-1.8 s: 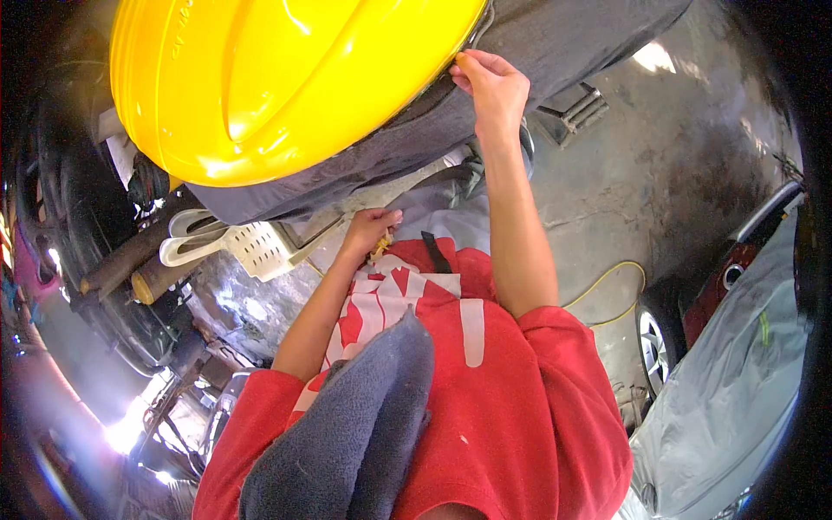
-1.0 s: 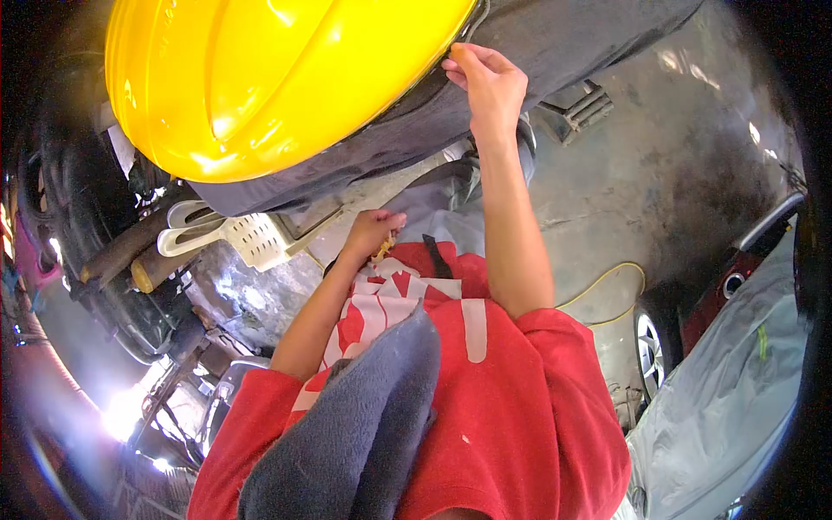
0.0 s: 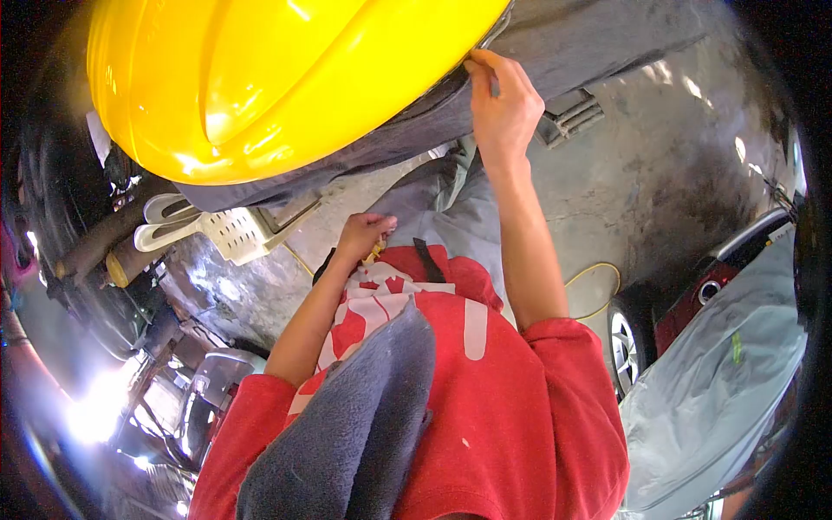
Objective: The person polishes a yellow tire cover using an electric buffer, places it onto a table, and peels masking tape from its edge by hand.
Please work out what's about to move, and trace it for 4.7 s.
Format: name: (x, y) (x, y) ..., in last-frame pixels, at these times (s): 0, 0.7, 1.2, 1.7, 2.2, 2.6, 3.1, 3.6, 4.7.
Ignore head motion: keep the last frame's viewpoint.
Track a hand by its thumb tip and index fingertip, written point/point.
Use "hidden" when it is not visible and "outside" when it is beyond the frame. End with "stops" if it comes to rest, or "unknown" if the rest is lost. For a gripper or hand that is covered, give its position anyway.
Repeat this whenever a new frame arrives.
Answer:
crumpled wad of masking tape: (374, 250) (373, 247) (380, 243) (366, 207) (428, 290) (484, 364) (602, 355) hidden (671, 210)
left hand: (395, 221)/(391, 230) (393, 217)/(387, 226) (398, 214)/(394, 222) (335, 187)/(349, 176) (410, 305)/(405, 287) (488, 364)/(491, 340) (590, 364)/(599, 355) (607, 351)/(609, 345) (647, 211)/(648, 201)
right hand: (483, 63)/(482, 54) (472, 72)/(472, 69) (473, 70)/(471, 68) (449, 191)/(446, 177) (431, 368)/(403, 354) (464, 392)/(455, 384) (632, 387)/(609, 392) (695, 310)/(676, 300) outside

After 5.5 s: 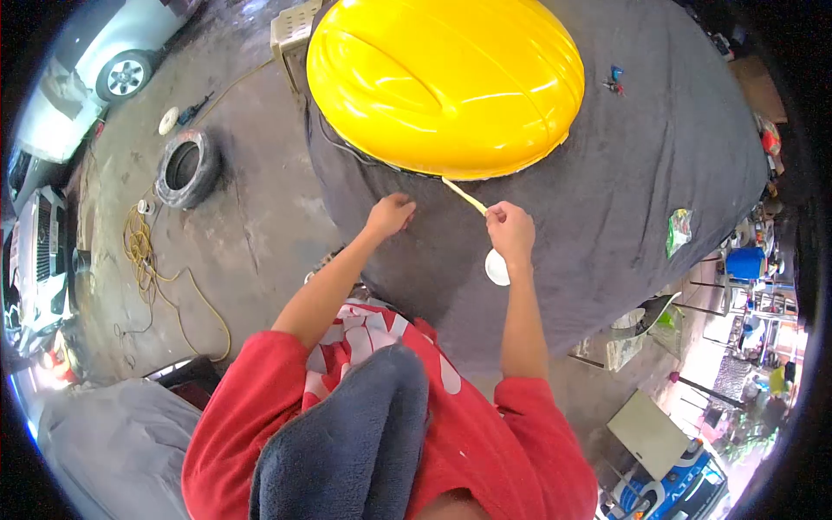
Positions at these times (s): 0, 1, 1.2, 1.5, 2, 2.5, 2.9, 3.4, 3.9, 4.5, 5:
crumpled wad of masking tape: hidden hidden hidden hidden (474, 251) (339, 283) (355, 272) (366, 257) (357, 264) (362, 272) (422, 264)
cream masking tape strip: (465, 196) (550, 208) (576, 208) (629, 240) (479, 282) hidden hidden hidden hidden hidden hidden
short scrap of masking tape: hidden hidden hidden hidden hidden hidden hidden (506, 177) (538, 166) (588, 153) (533, 199)
left hand: (411, 205)/(407, 202) (448, 178)/(447, 183) (448, 178)/(448, 184) (453, 178)/(457, 189) (484, 232)/(476, 247) (342, 255)/(345, 264) (354, 245)/(357, 252) (375, 228)/(379, 237) (357, 234)/(363, 241) (358, 244)/(362, 252) (432, 234)/(438, 241)
right hand: (492, 213)/(493, 214) (598, 237)/(600, 236) (632, 243)/(632, 241) (672, 262)/(672, 260) (537, 227)/(535, 225) (504, 170)/(502, 172) (504, 169)/(504, 172) (508, 175)/(507, 173) (545, 171)/(544, 168) (604, 161)/(602, 156) (540, 207)/(545, 199)

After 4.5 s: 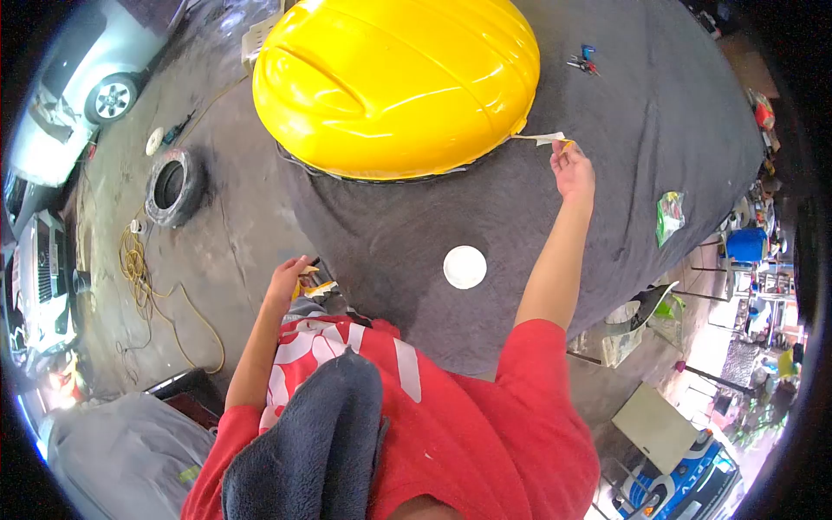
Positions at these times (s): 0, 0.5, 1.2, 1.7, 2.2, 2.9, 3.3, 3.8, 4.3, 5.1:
crumpled wad of masking tape: (312, 283) (359, 273) (361, 275) (357, 273) (354, 275) (355, 276) (355, 278) (357, 276) (363, 259) (376, 229)
short scrap of masking tape: (549, 138) (469, 195) hidden hidden hidden hidden hidden hidden hidden hidden
curled yellow-white masking tape strip: hidden (522, 164) (500, 160) (569, 123) (556, 157) (556, 134) (543, 125) stops
left hand: (305, 256)/(311, 264) (365, 243)/(377, 248) (352, 244)/(354, 255) (347, 245)/(350, 253) (345, 248)/(346, 256) (346, 251)/(345, 259) (347, 253)/(346, 262) (356, 246)/(352, 255) (379, 201)/(371, 203) (405, 195)/(392, 189)
right hand: (567, 144)/(565, 139) (476, 204)/(485, 194) (512, 138)/(509, 146) (580, 106)/(575, 108) (526, 130)/(528, 122) (570, 109)/(574, 105) (526, 128)/(527, 124) (527, 124)/(528, 120) (528, 125)/(530, 118) (588, 70)/(589, 67)

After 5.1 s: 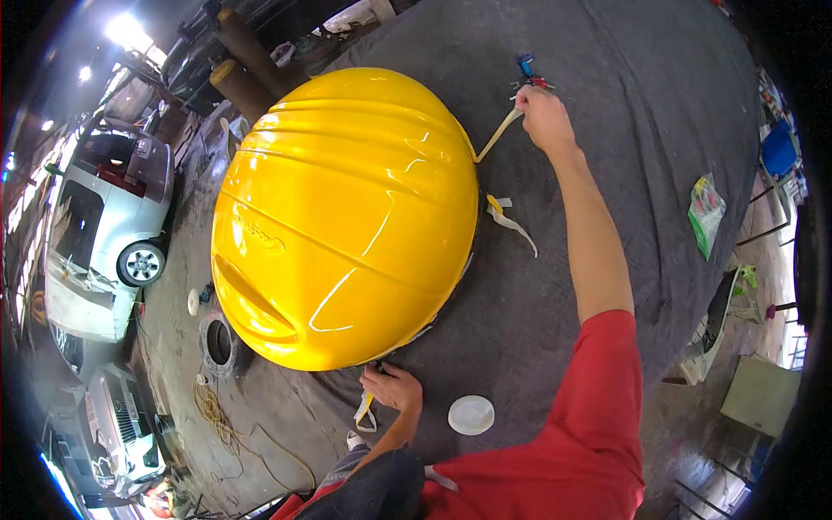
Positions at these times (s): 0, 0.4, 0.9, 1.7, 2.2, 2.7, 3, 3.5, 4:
crumpled wad of masking tape: (365, 411) (364, 410) (364, 409) (368, 410) (368, 408) (366, 410) (365, 411) (344, 424) hidden
long masking tape strip: (499, 133) (497, 92) (495, 49) (509, 101) stops
small yellow tape scrap: hidden hidden hidden (464, 134) (460, 127) (516, 165) (472, 321) (429, 367) hidden
right hand: (526, 108)/(524, 103) (537, 62)/(534, 54) (557, 23)/(559, 12) (490, 127)/(492, 127) (468, 128)/(473, 130) (512, 187)/(510, 189) (477, 326)/(476, 322) (436, 329)/(444, 319) (430, 326)/(435, 320)

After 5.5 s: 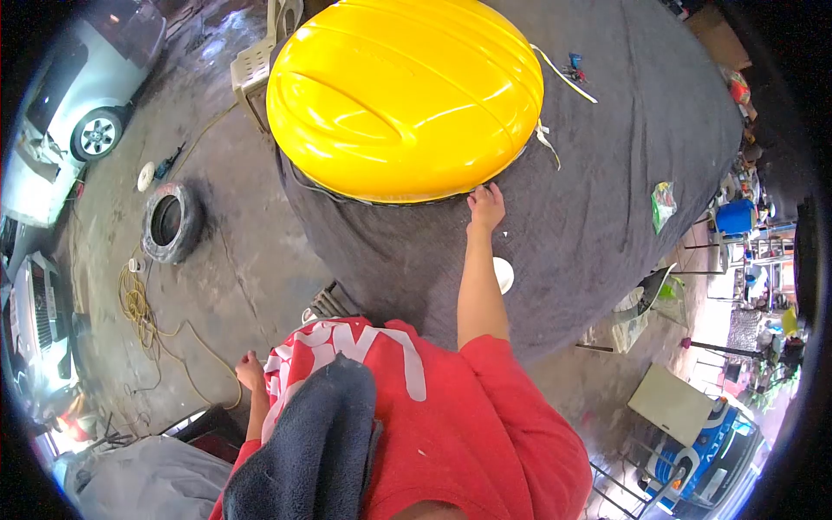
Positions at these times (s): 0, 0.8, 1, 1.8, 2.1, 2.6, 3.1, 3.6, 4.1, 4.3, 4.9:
crumpled wad of masking tape: hidden hidden hidden hidden hidden hidden (242, 233) (247, 258) (249, 271) (250, 259) (253, 249)
left hand: (251, 351)/(250, 356) (255, 358)/(255, 363) (258, 360)/(258, 365) (255, 377)/(255, 383) (255, 379)/(253, 384) (230, 298)/(227, 303) (240, 238)/(237, 244) (241, 241)/(239, 246) (247, 238)/(244, 243) (247, 238)/(245, 243) (251, 227)/(248, 231)
right hand: (478, 187)/(487, 185) (481, 187)/(480, 189) (461, 203)/(461, 204) (473, 191)/(480, 189) (475, 191)/(478, 189) (477, 192)/(483, 190) (477, 195)/(481, 193) (480, 191)/(485, 191) (469, 198)/(477, 192) stops

